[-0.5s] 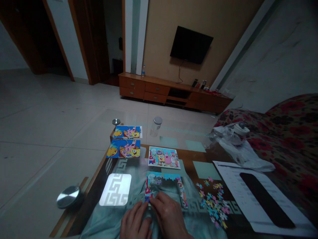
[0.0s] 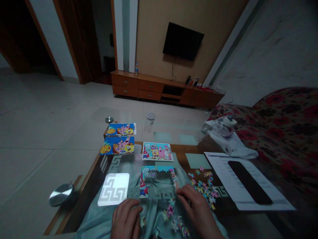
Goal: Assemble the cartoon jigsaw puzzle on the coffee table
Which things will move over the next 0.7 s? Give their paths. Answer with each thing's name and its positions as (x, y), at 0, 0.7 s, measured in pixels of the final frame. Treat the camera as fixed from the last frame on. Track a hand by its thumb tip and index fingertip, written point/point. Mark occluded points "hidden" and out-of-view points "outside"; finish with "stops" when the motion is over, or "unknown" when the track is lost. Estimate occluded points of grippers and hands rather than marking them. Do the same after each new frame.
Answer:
left hand: (135, 216)/(142, 211) (132, 223)/(138, 216)
right hand: (180, 196)/(176, 199) (191, 213)/(184, 215)

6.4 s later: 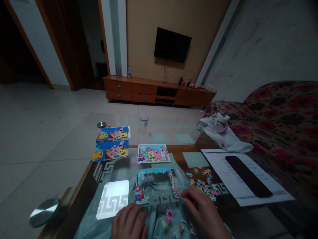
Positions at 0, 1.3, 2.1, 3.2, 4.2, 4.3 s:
teal patterned puzzle piece: hidden outside outside (156, 197) (150, 195) (150, 195)
right hand: (185, 198)/(182, 203) (186, 225)/(179, 225) outside (162, 205)/(153, 197) (155, 201)/(149, 195) (155, 201)/(148, 195)

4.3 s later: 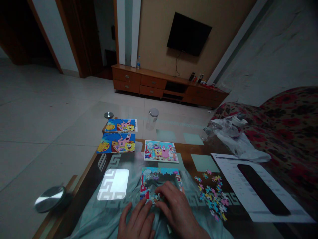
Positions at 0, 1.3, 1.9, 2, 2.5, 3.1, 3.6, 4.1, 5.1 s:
pale green and yellow puzzle piece: hidden hidden (145, 235) (145, 236) (167, 206) (163, 194) (159, 198) (161, 191) (160, 196)
left hand: (151, 225)/(154, 217) (143, 222)/(150, 211) (132, 223)/(138, 209) (133, 223)/(139, 210) (152, 226)/(154, 212) (154, 223)/(159, 215) stops
right hand: (161, 204)/(155, 196) (161, 200)/(154, 200) outside/(143, 231) outside/(144, 233) (169, 209)/(165, 214) (168, 190)/(160, 192) (161, 193)/(157, 196) (166, 188)/(158, 190) (166, 193)/(161, 196)

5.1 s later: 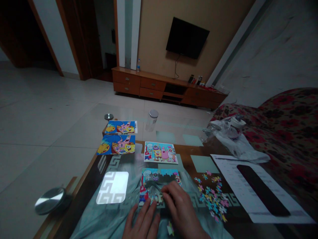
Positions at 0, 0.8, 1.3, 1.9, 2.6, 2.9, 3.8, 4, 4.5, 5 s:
pale green and yellow puzzle piece: (160, 197) (161, 199) (166, 193) (164, 194) (159, 199) (158, 199) (161, 202) stops
multicolored puzzle piece: hidden hidden hidden hidden hidden hidden (191, 238) (191, 238) (192, 238) (191, 226)
left hand: (154, 224)/(158, 216) (153, 224)/(158, 216) (153, 224)/(158, 217) (154, 224)/(158, 218) (154, 224)/(159, 217) (154, 225)/(158, 217) (146, 229)/(146, 210) (146, 231)/(147, 212) (148, 231)/(148, 213) (151, 227)/(154, 215)
right hand: (166, 194)/(161, 197) (166, 205)/(160, 200) (168, 193)/(161, 189) (167, 191)/(166, 197) (163, 197)/(160, 201) (162, 197)/(161, 201) (199, 197)/(196, 203) (210, 207)/(206, 211) outside/(189, 234) (195, 231)/(187, 229)

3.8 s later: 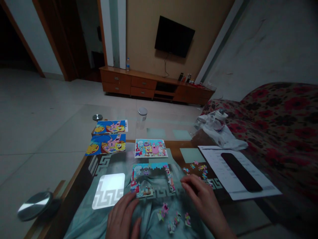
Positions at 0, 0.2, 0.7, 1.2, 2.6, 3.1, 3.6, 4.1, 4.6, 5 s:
multicolored puzzle piece: (177, 219) (177, 219) (178, 219) (178, 208) (154, 190) stops
left hand: (137, 217)/(136, 201) (137, 219)/(137, 203) (138, 219)/(138, 204) (141, 215)/(144, 205) (153, 216)/(154, 205) (154, 217)/(154, 205) (153, 215)/(155, 208) (147, 209)/(156, 202) (144, 211)/(154, 204) (144, 210)/(152, 202)
right hand: (184, 183)/(182, 188) (194, 190)/(191, 194) (187, 226)/(177, 216) (182, 213)/(175, 213) (159, 192)/(155, 191) (165, 183)/(161, 184) (181, 191)/(176, 195) (185, 193)/(182, 198) (170, 213)/(163, 211) (168, 221)/(160, 215)

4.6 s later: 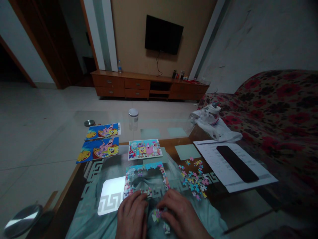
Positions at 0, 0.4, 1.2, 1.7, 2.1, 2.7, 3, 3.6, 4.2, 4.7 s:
light green edge puzzle piece: (155, 216) (155, 218) (152, 200) (151, 190) (151, 191) stops
pink puzzle piece: (159, 212) (159, 212) (159, 212) (159, 212) (159, 212) (159, 212) (159, 212) (162, 202) (165, 185) (163, 181)
left hand: (137, 214)/(148, 205) (138, 213)/(146, 204) (141, 210)/(147, 203) (148, 210)/(152, 210) (148, 210)/(152, 211) (150, 211)/(153, 211) (147, 213)/(151, 208) (148, 213)/(151, 207) (153, 212)/(156, 208) (153, 212)/(156, 209)
right hand: (165, 213)/(157, 212) (164, 221)/(154, 216) (161, 211)/(154, 212) (156, 189)/(149, 188) (155, 188)/(149, 188) (157, 187)/(152, 188) (165, 202)/(160, 201) (165, 204)/(158, 207) (165, 181)/(163, 184) (164, 179)/(159, 176)

